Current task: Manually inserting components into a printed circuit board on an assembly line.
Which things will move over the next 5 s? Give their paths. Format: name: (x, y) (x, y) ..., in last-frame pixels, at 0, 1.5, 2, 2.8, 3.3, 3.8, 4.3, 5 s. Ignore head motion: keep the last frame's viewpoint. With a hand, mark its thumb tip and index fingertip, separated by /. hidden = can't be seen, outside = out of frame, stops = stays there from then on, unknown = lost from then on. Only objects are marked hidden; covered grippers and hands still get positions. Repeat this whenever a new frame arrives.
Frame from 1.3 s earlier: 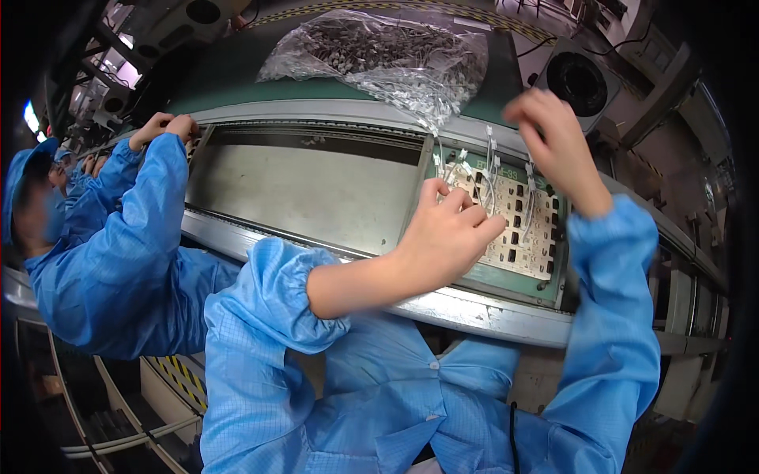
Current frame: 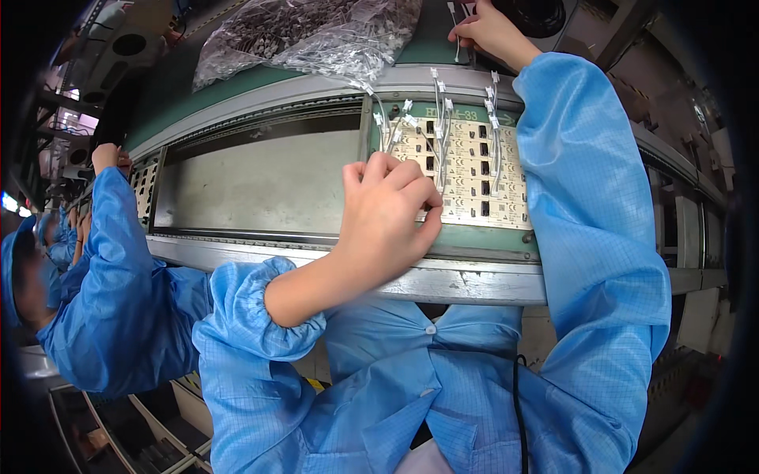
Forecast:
gray wire with white connectors: (458, 38) (527, 93) (495, 160) (496, 166) (493, 165) (500, 179) stops
left hand: (429, 210)/(432, 208) (426, 215)/(435, 207) (432, 225)/(440, 209) (436, 223)/(443, 206) (436, 220)/(443, 204) (488, 118)/(475, 97) (481, 120)/(491, 105) (488, 123)/(498, 109)
right hand: (458, 29)/(456, 9) (559, 135)/(547, 120) (515, 205)/(509, 194) (513, 210)/(512, 205) (518, 221)/(506, 207) (509, 93)/(484, 76) (518, 110)/(519, 105) (530, 121)/(519, 107)

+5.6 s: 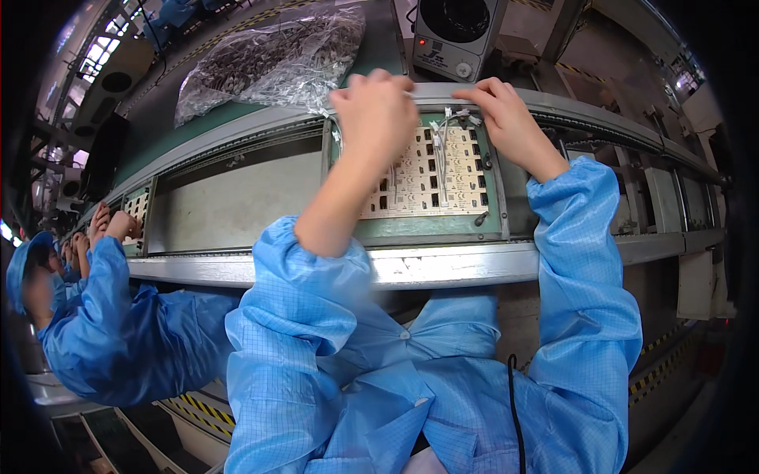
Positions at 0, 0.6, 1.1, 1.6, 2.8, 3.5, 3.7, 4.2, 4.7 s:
left hand: (409, 105)/(406, 96) (408, 115)/(413, 99) (413, 131)/(409, 118) (396, 135)/(388, 117) (405, 131)/(399, 104) (410, 132)/(412, 102) (410, 129)/(410, 106) (379, 102)/(378, 98) (354, 105)/(359, 95)
right hand: (484, 111)/(457, 97) (466, 107)/(444, 92) (437, 97)/(427, 91) (424, 86)/(414, 79) (427, 87)/(415, 85) (431, 96)/(425, 97) (444, 103)/(436, 99) (456, 98)/(449, 99) (441, 95)/(428, 92)

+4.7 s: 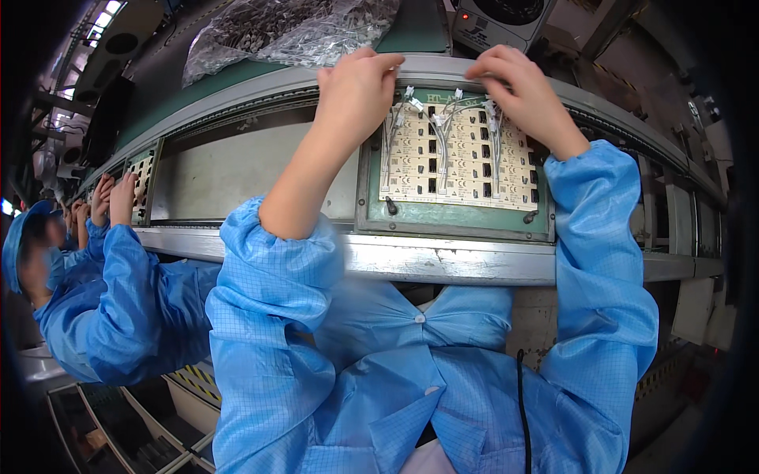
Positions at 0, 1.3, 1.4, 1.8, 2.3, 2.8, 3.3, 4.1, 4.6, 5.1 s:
gray wire with white connectors: hidden hidden hidden (381, 85) (382, 88) (383, 86) (386, 87) (398, 93) stops
left hand: (391, 74)/(398, 63) (399, 110)/(389, 99) (393, 108)/(383, 96) (381, 91)/(373, 79) (348, 77)/(356, 68) (349, 78)/(357, 69) (373, 68)/(378, 59) (405, 72)/(414, 56) (392, 95)/(390, 81) (388, 105)/(396, 90)
right hand: (487, 77)/(474, 72) (451, 92)/(424, 88) (451, 93)/(424, 87) (448, 93)/(425, 90) (424, 88)/(422, 80) (423, 86)/(423, 81) (420, 81)/(413, 73) (429, 79)/(421, 70) (427, 86)/(424, 79) (430, 92)/(427, 86)

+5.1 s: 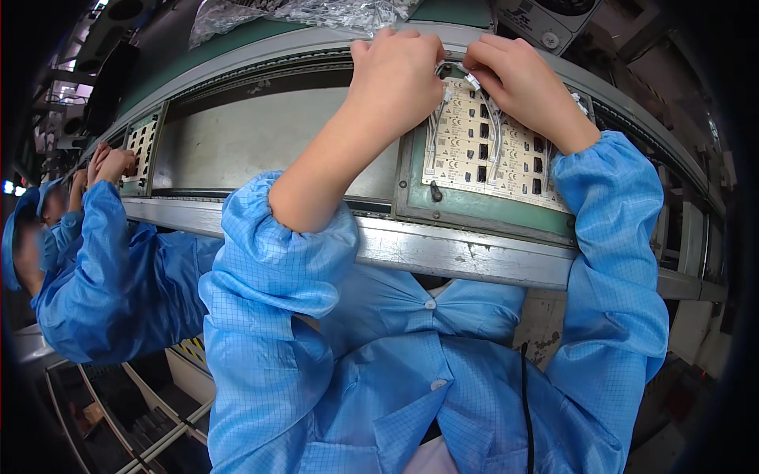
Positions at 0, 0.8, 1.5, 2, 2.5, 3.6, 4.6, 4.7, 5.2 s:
green carrier with circuit board panel: (492, 146) (492, 146) (492, 146) (492, 146) (492, 146) (492, 146) (510, 136) (511, 137) (630, 188)
left hand: (428, 77)/(437, 62) (425, 71)/(433, 65) (411, 94)/(430, 91) (417, 94)/(436, 89) (424, 75)/(436, 63) (418, 74)/(421, 58) (382, 42)/(383, 27) (384, 44)/(385, 29) (384, 57)/(386, 43)
right hand: (476, 70)/(473, 63) (479, 69)/(472, 63) (480, 68)/(473, 58) (479, 67)/(472, 61) (474, 72)/(461, 63) (507, 42)/(480, 29) (404, 138)/(392, 74) (417, 142)/(403, 73) (579, 185)/(609, 119)

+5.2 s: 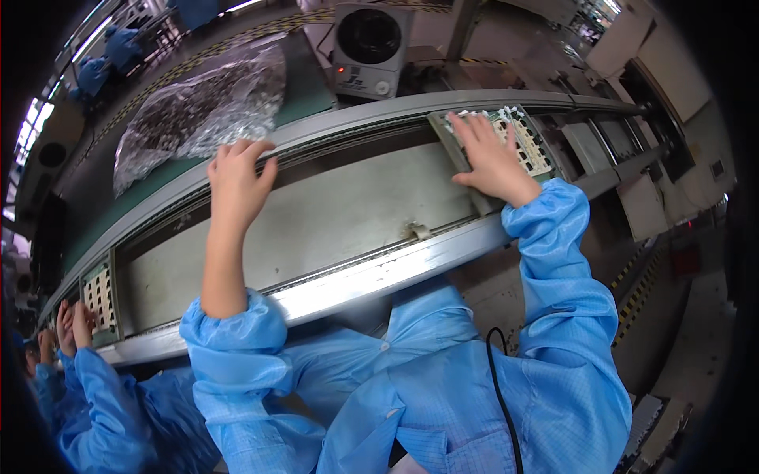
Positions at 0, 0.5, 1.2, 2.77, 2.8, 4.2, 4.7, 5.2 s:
green carrier with circuit board panel: (498, 152) (585, 132) (600, 125) (595, 96) (595, 96) hidden hidden hidden
green carrier with circuit board panel: (100, 300) (100, 300) hidden (243, 242) (262, 233) (335, 198) stops
gray wire with white connectors: hidden hidden hidden hidden hidden hidden (307, 50) (356, 99)
left hand: (270, 162)/(268, 150) (214, 162)/(214, 146) (128, 208)/(123, 196) (182, 214)/(173, 245) (192, 208)/(182, 238) (229, 165)/(228, 157) (270, 187)/(269, 186) (265, 195)/(269, 190)
right hand: (458, 179)/(452, 115) (573, 152)/(594, 122) (595, 143)/(615, 134) (413, 108)/(403, 103) (416, 109)/(405, 102) (227, 63)/(225, 62) (317, 22)/(314, 20) (393, 82)/(375, 77)

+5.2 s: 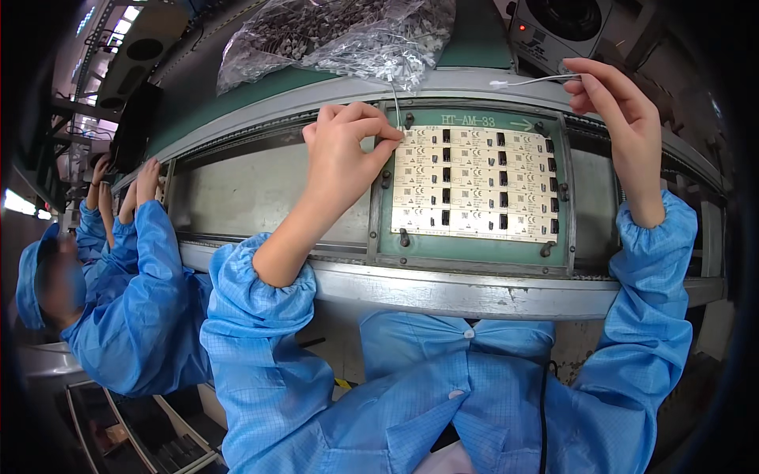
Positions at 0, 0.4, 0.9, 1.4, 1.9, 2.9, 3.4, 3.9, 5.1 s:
gray wire with white connectors: (536, 81) (521, 73) (505, 116) (520, 109) (480, 95) (450, 100) stops
left hand: (390, 143)/(396, 139) (391, 150)/(399, 144) (343, 36)/(349, 26) outside outside (408, 157)/(412, 151) (410, 159)/(411, 159) (413, 160)/(412, 159) (403, 152)/(404, 149)
right hand: (587, 82)/(565, 62) (577, 84)/(557, 65) (534, 144)/(522, 110) (553, 166)/(538, 152) (505, 115)/(494, 104) (493, 158)/(473, 140) (362, 7)/(360, 4) outside (564, 70)/(542, 64)

